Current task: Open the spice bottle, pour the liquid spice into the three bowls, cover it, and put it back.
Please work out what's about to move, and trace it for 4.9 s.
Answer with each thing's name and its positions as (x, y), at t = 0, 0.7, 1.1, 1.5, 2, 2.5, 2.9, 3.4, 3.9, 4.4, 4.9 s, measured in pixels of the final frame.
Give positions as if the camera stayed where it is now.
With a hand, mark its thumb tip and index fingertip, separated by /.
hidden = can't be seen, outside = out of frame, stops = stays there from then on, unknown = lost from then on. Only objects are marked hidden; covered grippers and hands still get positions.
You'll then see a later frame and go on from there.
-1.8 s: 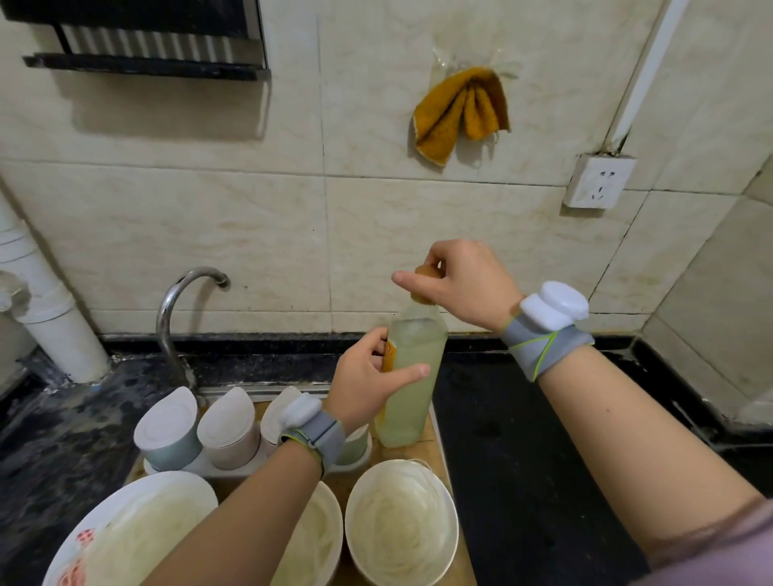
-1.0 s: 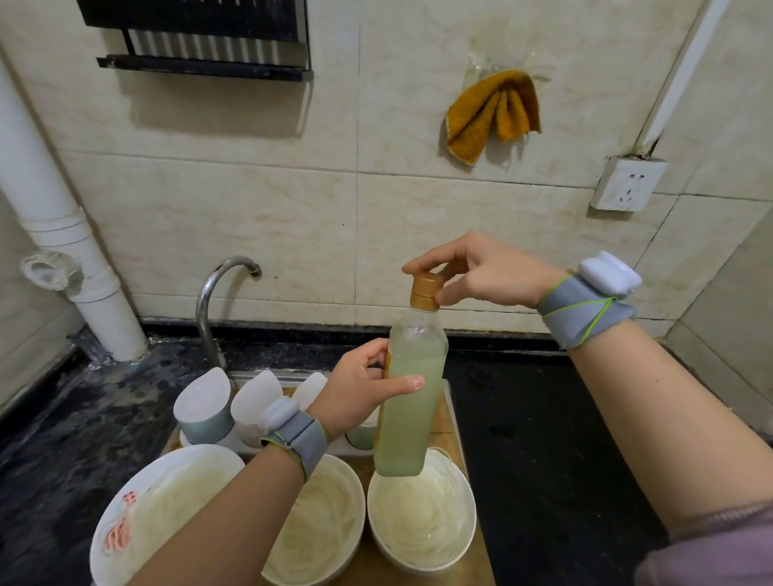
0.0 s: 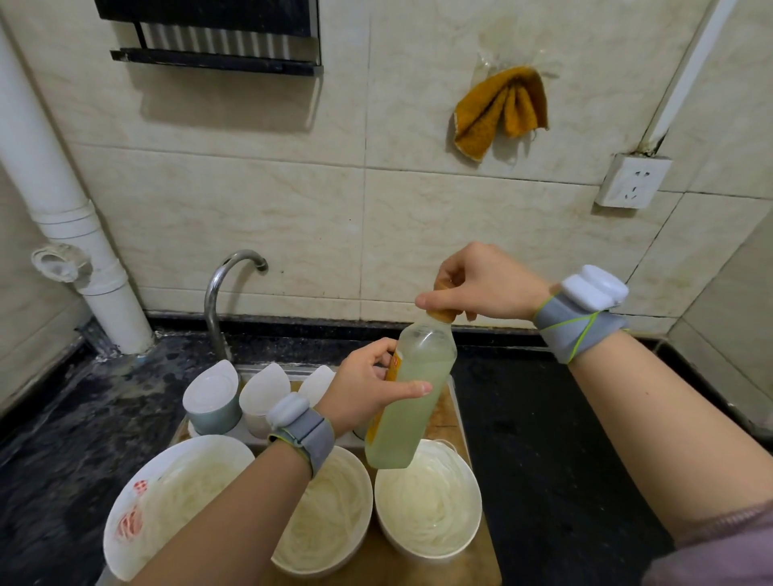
clear spice bottle with orange label: (412, 390) (427, 388) (483, 405) (516, 429) (533, 466) (534, 469) (537, 466) (538, 464) (537, 463) (535, 464) (513, 457)
left hand: (429, 386)/(417, 359) (436, 389)/(425, 359) (489, 409)/(479, 374) (514, 439)/(503, 411) (521, 461)/(521, 451) (515, 451)/(506, 445) (516, 453)/(509, 447) (515, 455)/(514, 449) (511, 454)/(511, 448) (507, 454)/(507, 448) (490, 442)/(481, 438)
right hand: (415, 300)/(442, 306) (468, 384)/(464, 392) (474, 462)/(471, 430) (529, 481)/(530, 449) (559, 516)/(553, 475) (565, 515)/(559, 473) (572, 509)/(566, 469) (579, 503)/(572, 462) (584, 502)/(578, 461) (583, 504)/(578, 461) (547, 500)/(545, 459)

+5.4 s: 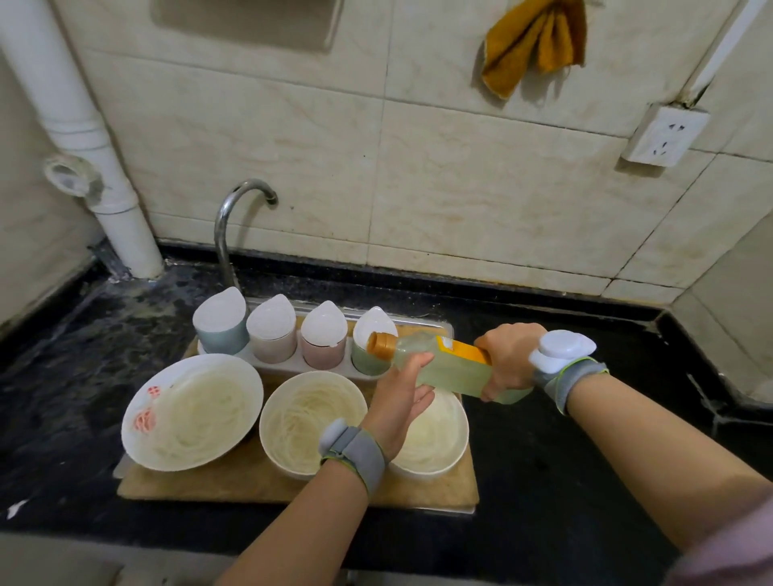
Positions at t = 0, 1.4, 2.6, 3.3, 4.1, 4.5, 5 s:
clear spice bottle with orange label: (451, 366) (422, 361) (318, 344) (304, 349) (303, 351) (308, 349) (308, 312)
left hand: (431, 354)/(428, 347) (398, 357)/(401, 352) (285, 335)/(290, 335) (268, 347)/(280, 345) (269, 349)/(281, 346) (270, 337)/(279, 338) (292, 294)/(286, 279)
right hand: (480, 401)/(482, 368) (456, 384)/(458, 351) (351, 368)/(358, 338) (341, 363)/(345, 339) (340, 367)/(347, 337) (332, 379)/(342, 348) (312, 356)/(331, 336)

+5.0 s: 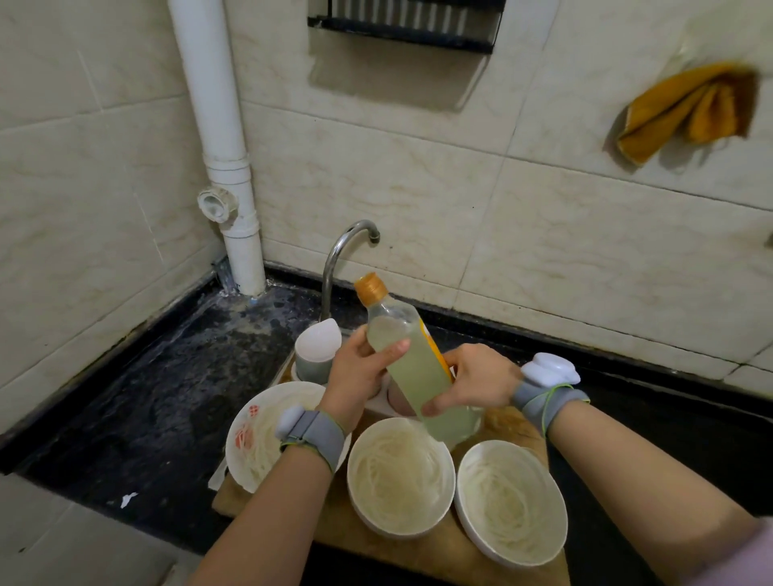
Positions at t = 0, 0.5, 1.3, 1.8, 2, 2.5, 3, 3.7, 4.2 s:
clear spice bottle with orange label: (417, 365) (431, 364) (425, 370) (426, 375) (425, 376) (428, 375) (430, 378) (466, 361) (556, 362)
orange bottle cap: hidden hidden hidden (495, 318) (494, 320) (499, 319) (498, 320) (522, 281) (579, 296)
left hand: (405, 346)/(398, 328) (446, 343)/(433, 320) (469, 368)/(455, 326) (468, 371)/(450, 324) (467, 372)/(449, 324) (471, 371)/(460, 334) (474, 373)/(460, 333) (506, 348)/(493, 314) (578, 361)/(560, 322)
right hand: (418, 413)/(432, 391) (465, 399)/(461, 393) (493, 311)/(473, 287) (481, 307)/(471, 299) (477, 296)/(473, 306) (488, 299)/(499, 322) (504, 327)/(490, 309) (546, 301)/(531, 316) (562, 397)/(552, 362)

